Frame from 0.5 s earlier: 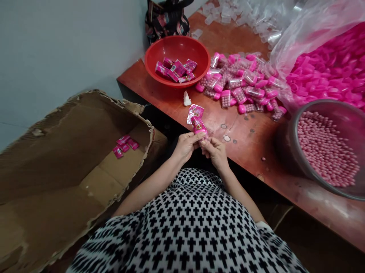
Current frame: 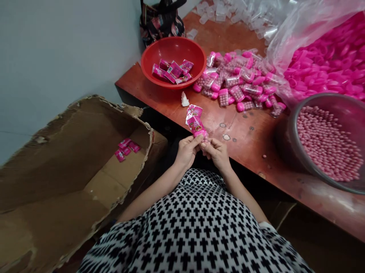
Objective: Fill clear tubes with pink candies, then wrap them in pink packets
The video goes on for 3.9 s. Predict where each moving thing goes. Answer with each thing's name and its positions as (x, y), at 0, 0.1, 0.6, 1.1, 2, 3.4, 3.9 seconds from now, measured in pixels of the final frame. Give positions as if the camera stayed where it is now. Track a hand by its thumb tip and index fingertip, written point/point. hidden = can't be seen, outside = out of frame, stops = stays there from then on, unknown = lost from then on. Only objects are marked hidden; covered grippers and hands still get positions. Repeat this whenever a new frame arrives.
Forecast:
pink printed packet: (196, 127) (196, 127) (198, 126) (195, 128) (191, 129) (189, 131) (188, 133)
left hand: (204, 136)/(204, 142) (202, 134)/(203, 140) (205, 137)/(206, 141) (199, 136)/(202, 139) (198, 136)/(199, 143) (197, 138)/(199, 142) (200, 138)/(201, 141)
right hand: (203, 144)/(202, 147) (202, 144)/(202, 145) (203, 143)/(204, 145) (203, 144)/(211, 145) (203, 143)/(209, 144) (198, 153)/(204, 149) (199, 152)/(206, 150)

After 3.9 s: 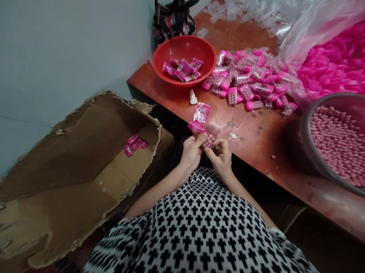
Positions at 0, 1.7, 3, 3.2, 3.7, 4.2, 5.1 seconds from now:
clear candy tube with pink cap: (232, 96) (232, 96) (214, 132) (214, 131) (215, 130) (215, 128) (205, 128)
pink printed packet: hidden (211, 118) (208, 121) (209, 119) (210, 117) (210, 115) (203, 126)
left hand: (209, 135)/(209, 138) (209, 122)/(207, 120) (206, 117)/(204, 122) (211, 119)/(208, 120) (218, 124)/(214, 128) (218, 125)/(215, 128) (213, 136)/(209, 141)
right hand: (206, 149)/(213, 147) (210, 120)/(215, 112) (214, 136)/(213, 139) (214, 136)/(212, 138) (216, 136)/(213, 138) (215, 136)/(213, 135) (212, 134)/(213, 132)

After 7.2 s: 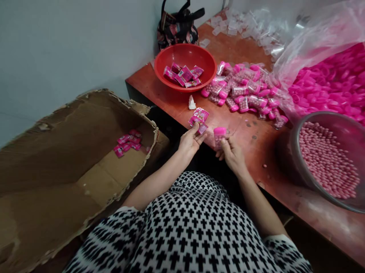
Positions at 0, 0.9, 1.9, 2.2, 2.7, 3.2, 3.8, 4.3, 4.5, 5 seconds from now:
clear candy tube with pink cap: (220, 136) (212, 138) (211, 139) (210, 139) (210, 138) (192, 134) hidden hidden hidden hidden
pink printed packet: (200, 127) (207, 123) (209, 126) (208, 126) (209, 133) (189, 131) hidden hidden hidden hidden
pink printed packet: hidden hidden hidden hidden hidden hidden hidden (209, 126) (208, 128) (201, 131)
left hand: (199, 122)/(199, 126) (216, 131)/(212, 135) (212, 133)/(210, 141) (215, 135)/(210, 139) (215, 142)/(208, 149) (194, 138)/(196, 142) (200, 121)/(201, 117) (208, 129)/(207, 128) (211, 131)/(207, 136) (202, 125)/(199, 130)
right hand: (223, 139)/(219, 141) (213, 141)/(211, 141) (212, 143)/(209, 145) (211, 145)/(208, 143) (214, 143)/(217, 145) (200, 142)/(205, 140) (211, 131)/(212, 135) (210, 129)/(214, 122) (215, 125)/(214, 123) (245, 107)/(244, 108)

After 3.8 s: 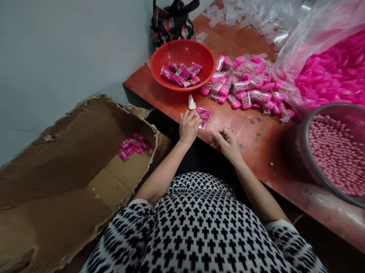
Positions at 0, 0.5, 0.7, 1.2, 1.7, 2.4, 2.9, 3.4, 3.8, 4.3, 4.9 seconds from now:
clear candy tube with pink cap: hidden hidden hidden hidden (219, 137) (218, 140) (225, 150) (222, 146) (212, 149) (220, 141) (216, 139)
pink printed packet: hidden (211, 126) (210, 128) (203, 132) (203, 132) (219, 149) (226, 162) (214, 148) (200, 135) (206, 131) (209, 126)
left hand: (202, 120)/(203, 116) (211, 130)/(209, 128) (213, 132)/(210, 136) (204, 126)/(201, 131) (200, 123)/(200, 127) (219, 150)/(219, 151) (223, 162)/(225, 164) (217, 151)/(216, 149) (198, 129)/(198, 132) (203, 128)/(204, 130) (215, 134)/(211, 129)
right hand: (214, 132)/(215, 136) (212, 130)/(216, 122) (218, 125)/(216, 123) (249, 104)/(247, 105) (223, 140)/(227, 136) (222, 144)/(222, 136) (226, 141)/(225, 143) unknown

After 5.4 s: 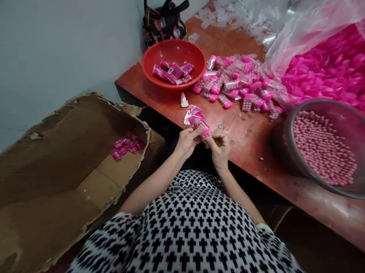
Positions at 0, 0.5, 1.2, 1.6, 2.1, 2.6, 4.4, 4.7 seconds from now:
clear candy tube with pink cap: (225, 101) (225, 101) (225, 101) (225, 101) (225, 101) (225, 101) hidden (199, 135)
left hand: (205, 128)/(202, 133) (209, 132)/(206, 135) (206, 132)/(205, 133) (204, 131)/(206, 134) (206, 135)/(205, 140) (168, 120)/(172, 112) (183, 119)/(183, 123) (187, 118)/(187, 123)

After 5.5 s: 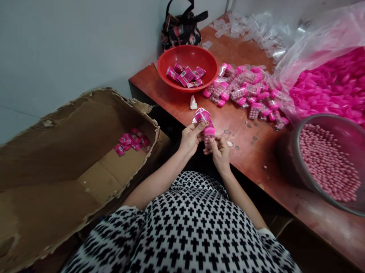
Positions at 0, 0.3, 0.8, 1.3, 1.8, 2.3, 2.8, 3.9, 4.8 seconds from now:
pink printed packet: (206, 122) (207, 122) (210, 123) (210, 127) (203, 130) hidden hidden hidden hidden
pink printed packet: hidden hidden hidden hidden hidden hidden (213, 120) (196, 129) (199, 125)
clear candy tube with pink cap: hidden hidden hidden hidden hidden hidden hidden (226, 114) (208, 135)
left hand: (207, 123)/(204, 126) (213, 128)/(209, 128) (216, 133)/(213, 136) (217, 136)/(212, 142) (209, 139)/(208, 142) (202, 121)/(202, 114) (208, 126)/(209, 120) (196, 124)/(194, 128) (199, 120)/(198, 124)
right hand: (210, 139)/(210, 137) (211, 141)/(212, 138) (213, 139)/(214, 138) (216, 139)/(216, 141) (210, 141)/(213, 142) (215, 133)/(214, 138) (212, 121)/(216, 116) (235, 113)/(239, 117) (207, 139)/(207, 138)

